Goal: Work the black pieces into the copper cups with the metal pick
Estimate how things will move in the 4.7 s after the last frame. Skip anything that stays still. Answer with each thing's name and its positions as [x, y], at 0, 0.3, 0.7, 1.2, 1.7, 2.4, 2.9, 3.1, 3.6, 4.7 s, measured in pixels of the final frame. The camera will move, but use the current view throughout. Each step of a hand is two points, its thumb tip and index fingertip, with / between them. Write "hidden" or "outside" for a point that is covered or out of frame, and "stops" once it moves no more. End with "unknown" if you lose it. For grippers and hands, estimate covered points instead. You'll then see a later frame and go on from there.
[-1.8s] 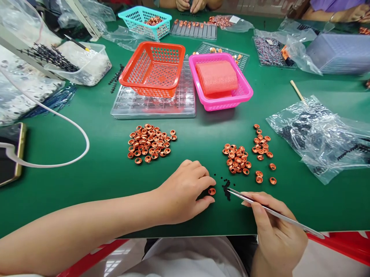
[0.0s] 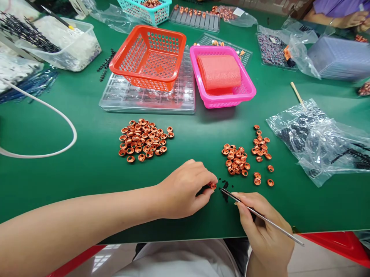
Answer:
metal tweezers: [261, 216] [260, 217] [266, 230] [261, 230] [258, 231] [256, 236] [250, 242] [256, 241] [261, 240] [260, 238]
copper cup: [213, 185] [213, 186] [217, 192] stops
left hand: [169, 187]/[174, 189] [169, 186]/[174, 189] [174, 193]/[177, 194] [173, 194]/[177, 195] [175, 193]/[177, 195] [177, 193]/[175, 196] [175, 193]/[174, 199] [176, 192]/[176, 198] [178, 194]/[178, 197] [175, 191]/[176, 197]
right hand: [198, 206]/[198, 200] [197, 207]/[197, 200] [201, 216]/[203, 210] [197, 215]/[198, 208] [196, 215]/[195, 209] [195, 216]/[192, 211] [193, 219]/[188, 214] [195, 219]/[191, 215] [199, 216]/[196, 213] [197, 219]/[195, 212]

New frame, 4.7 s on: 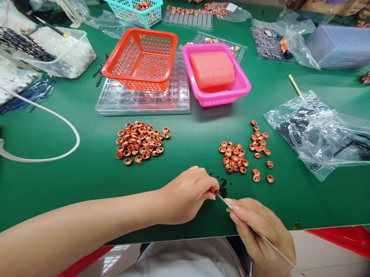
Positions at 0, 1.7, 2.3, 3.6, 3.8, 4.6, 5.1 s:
metal tweezers: [261, 235] [303, 235] [233, 236] [234, 225] [246, 224] [269, 221] [266, 222]
copper cup: [214, 192] [216, 192] [221, 203] [204, 192] [183, 174] [159, 166] [159, 166]
left hand: [173, 189]/[174, 195] [176, 197]/[177, 198] [177, 207]/[180, 208] [160, 194]/[162, 197] [136, 177]/[143, 179] [191, 175]/[190, 171] [186, 171]/[187, 173]
right hand: [196, 217]/[193, 210] [241, 226]/[225, 213] [186, 217]/[174, 208] [189, 208]/[183, 206] [196, 206]/[194, 204] [209, 202]/[210, 198] [208, 204]/[210, 199]

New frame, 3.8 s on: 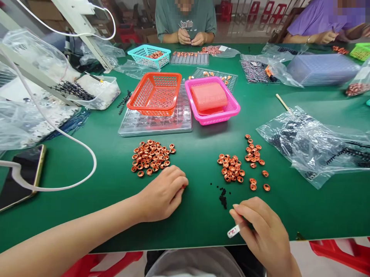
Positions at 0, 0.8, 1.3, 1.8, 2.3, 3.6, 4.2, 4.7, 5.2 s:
metal tweezers: [239, 227] [259, 223] [257, 224] [296, 232] [275, 213] [265, 212] [264, 212] stops
copper cup: [184, 185] [161, 178] stops
left hand: [140, 187]/[146, 189] [189, 184]/[188, 181] [184, 181]/[185, 183] [170, 195]/[174, 203] [165, 204]/[171, 211] [169, 203]/[171, 203] stops
right hand: [195, 214]/[191, 210] [207, 209]/[205, 204] [206, 211]/[205, 205] [237, 217]/[223, 206] [230, 213]/[213, 203] [207, 211]/[210, 204] [206, 211]/[208, 206] [205, 210]/[207, 205] [204, 212]/[206, 208]

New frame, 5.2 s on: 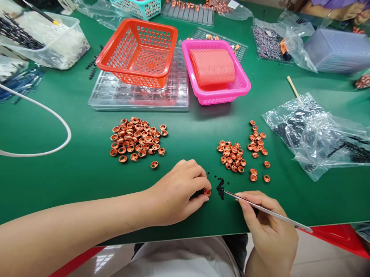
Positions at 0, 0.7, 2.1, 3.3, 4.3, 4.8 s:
metal tweezers: [268, 211] [262, 226] [253, 230] [256, 236] stops
copper cup: [207, 192] [211, 193] [210, 192] [210, 197] [213, 196] [213, 195]
left hand: [165, 193]/[168, 194] [167, 193]/[171, 196] [171, 193]/[172, 195] [171, 195]/[172, 202] [173, 198]/[173, 200] [174, 199]/[174, 199]
right hand: [201, 203]/[205, 200] [195, 213]/[200, 212] [189, 213]/[191, 212] [189, 217]/[190, 216] [191, 216]/[193, 218] [192, 216]/[193, 215]

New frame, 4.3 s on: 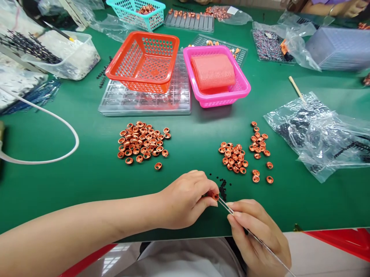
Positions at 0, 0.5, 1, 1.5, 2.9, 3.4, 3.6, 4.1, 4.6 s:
metal tweezers: [257, 239] [258, 237] [261, 236] [254, 240] [257, 242] [257, 241] [256, 241] [258, 239] [250, 241]

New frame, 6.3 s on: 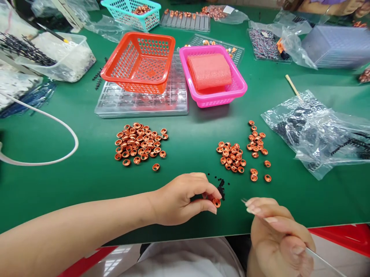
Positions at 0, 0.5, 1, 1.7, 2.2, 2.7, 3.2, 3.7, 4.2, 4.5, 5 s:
metal tweezers: [289, 237] [240, 248] [237, 246] [292, 224] [307, 230] [259, 231] [259, 231] [258, 231] [259, 234] [259, 234] [255, 235]
copper cup: [216, 202] [216, 212] [214, 214] [218, 207] [215, 196] [210, 193] [209, 194] stops
left hand: [180, 207]/[181, 205] [179, 220]/[180, 217] [177, 219]/[179, 221] [175, 215]/[176, 213] [171, 205]/[176, 203] [170, 196]/[175, 199] [170, 197]/[175, 200] [171, 197]/[176, 199] [172, 198]/[176, 200] [172, 199]/[175, 199] [171, 196]/[173, 199]
right hand: [258, 245]/[229, 224] [185, 224]/[175, 218] [188, 233]/[172, 222] [231, 212]/[215, 204] [226, 211]/[217, 203] [195, 216]/[193, 213] [191, 215]/[188, 208] stops

